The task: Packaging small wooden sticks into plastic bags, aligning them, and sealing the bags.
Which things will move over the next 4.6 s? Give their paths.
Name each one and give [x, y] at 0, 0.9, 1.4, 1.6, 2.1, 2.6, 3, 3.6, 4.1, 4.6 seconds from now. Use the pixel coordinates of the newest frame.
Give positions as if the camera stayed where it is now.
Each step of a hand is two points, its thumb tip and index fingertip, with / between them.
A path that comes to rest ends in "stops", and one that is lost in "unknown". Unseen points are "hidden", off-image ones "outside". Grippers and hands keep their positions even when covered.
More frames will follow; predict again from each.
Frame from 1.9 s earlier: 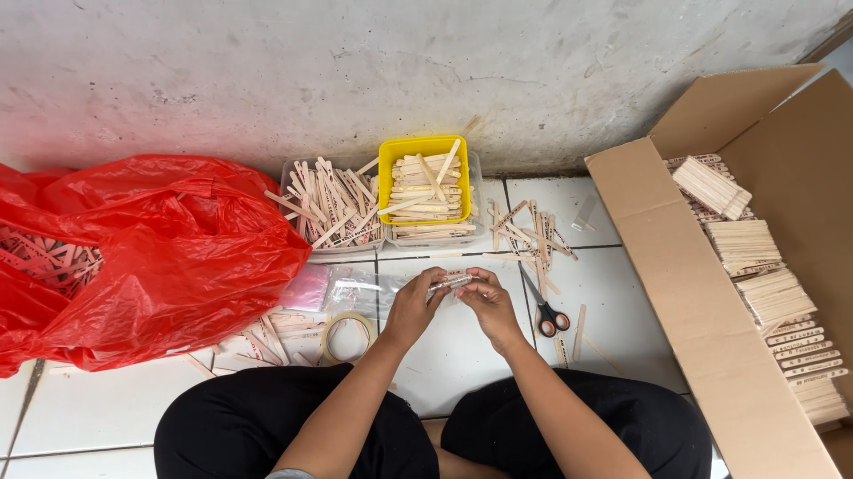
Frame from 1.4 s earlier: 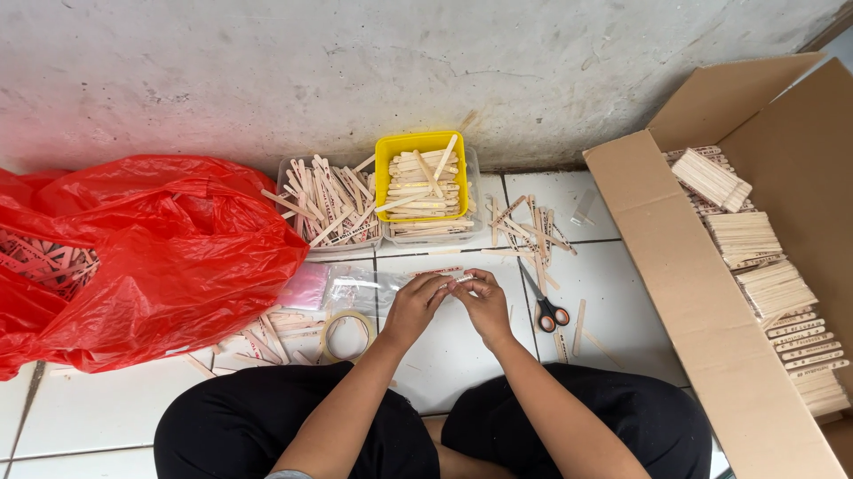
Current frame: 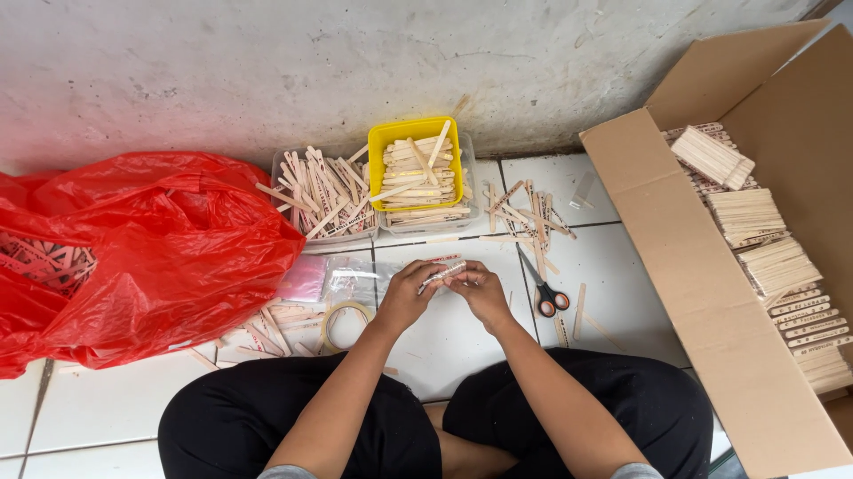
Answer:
bagged pack of wooden sticks: [444, 274] [452, 278] [752, 230] [749, 232] [754, 226] [762, 203] stops
bunch of printed wooden sticks: [540, 224] [540, 224] [540, 224] [540, 224] [540, 224] [548, 214] [538, 216] [569, 206] [425, 254] [426, 269]
left hand: [441, 281]/[446, 268] [448, 285]/[437, 252] [432, 280]/[422, 260] [431, 290]/[425, 269] [436, 282]/[432, 263] [426, 276]/[424, 264] [435, 283]/[437, 266] [438, 282]/[442, 269] [442, 266]/[431, 242] [436, 277]/[434, 269]
right hand: [444, 283]/[447, 284] [472, 292]/[475, 283] [808, 255]/[820, 230] [742, 277]/[761, 244] [760, 231]/[763, 209] [531, 242]/[564, 209] [548, 237]/[556, 219] [575, 233]/[578, 228] [440, 289]/[431, 273] [424, 288]/[438, 236]

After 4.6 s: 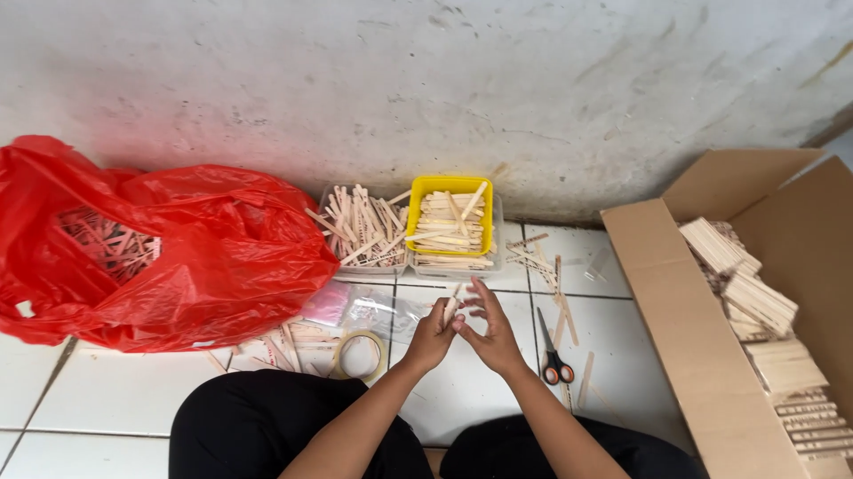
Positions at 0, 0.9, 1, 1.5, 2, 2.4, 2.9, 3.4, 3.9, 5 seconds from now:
black and orange scissors: [552, 355] [552, 355] [552, 355] [552, 355] [552, 355] [552, 355] [552, 355] [552, 355] [552, 355] [521, 341]
bunch of printed wooden sticks: [452, 307] [416, 326] [419, 328] [433, 332] [442, 326] [442, 324] [439, 325] [439, 323] [444, 301] [417, 318]
small bunch of wooden sticks: [533, 257] [533, 257] [533, 257] [533, 257] [534, 245] [551, 237] [566, 255] [601, 237] [511, 296] hidden
left hand: [462, 317]/[461, 309] [408, 281]/[415, 302] [420, 285]/[416, 301] [425, 290]/[439, 304] [443, 284]/[449, 298] [444, 285]/[446, 300] [441, 285]/[442, 299] [441, 285]/[441, 299] [468, 299]/[458, 292] [419, 282]/[419, 290]
right hand: [453, 324]/[473, 278] [474, 316]/[465, 304] [474, 319]/[467, 310] [542, 283]/[549, 280] [544, 256]/[536, 236] [566, 254]/[558, 243] [565, 274]/[577, 276] [592, 256]/[585, 247] [482, 310]/[494, 304] [515, 332]/[525, 327]

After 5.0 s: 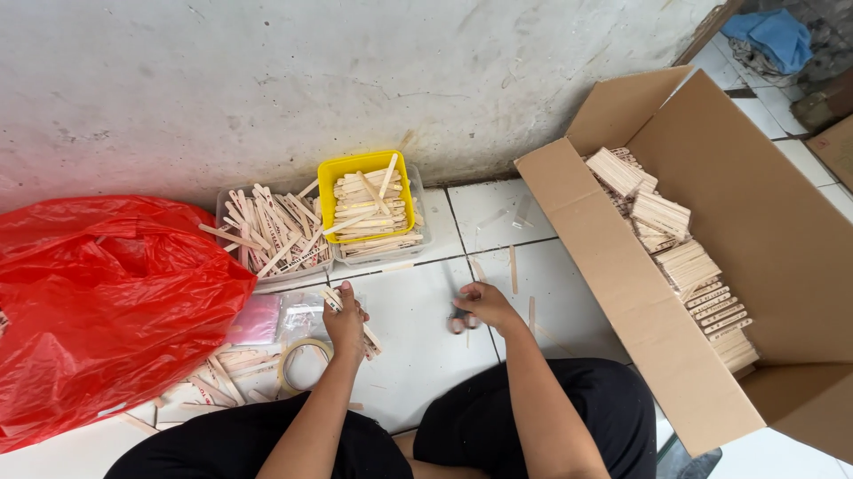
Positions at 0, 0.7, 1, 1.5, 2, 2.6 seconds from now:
black and orange scissors: [461, 311] [404, 317] stops
bunch of printed wooden sticks: [350, 321] [350, 324] [350, 321] [349, 332] [365, 287] [403, 279]
few loose wooden sticks: [521, 295] [498, 290] [489, 278] [529, 263] [524, 268] [483, 300]
left hand: [344, 283]/[347, 291] [346, 285]/[347, 293] [348, 285]/[350, 293] [363, 314]/[363, 320] [378, 269]/[377, 277] [412, 266]/[412, 271]
right hand: [455, 304]/[463, 295] [512, 310]/[514, 300] [487, 298]/[499, 292] [508, 271]/[514, 281] [494, 289]/[501, 286] [479, 320]/[489, 323]

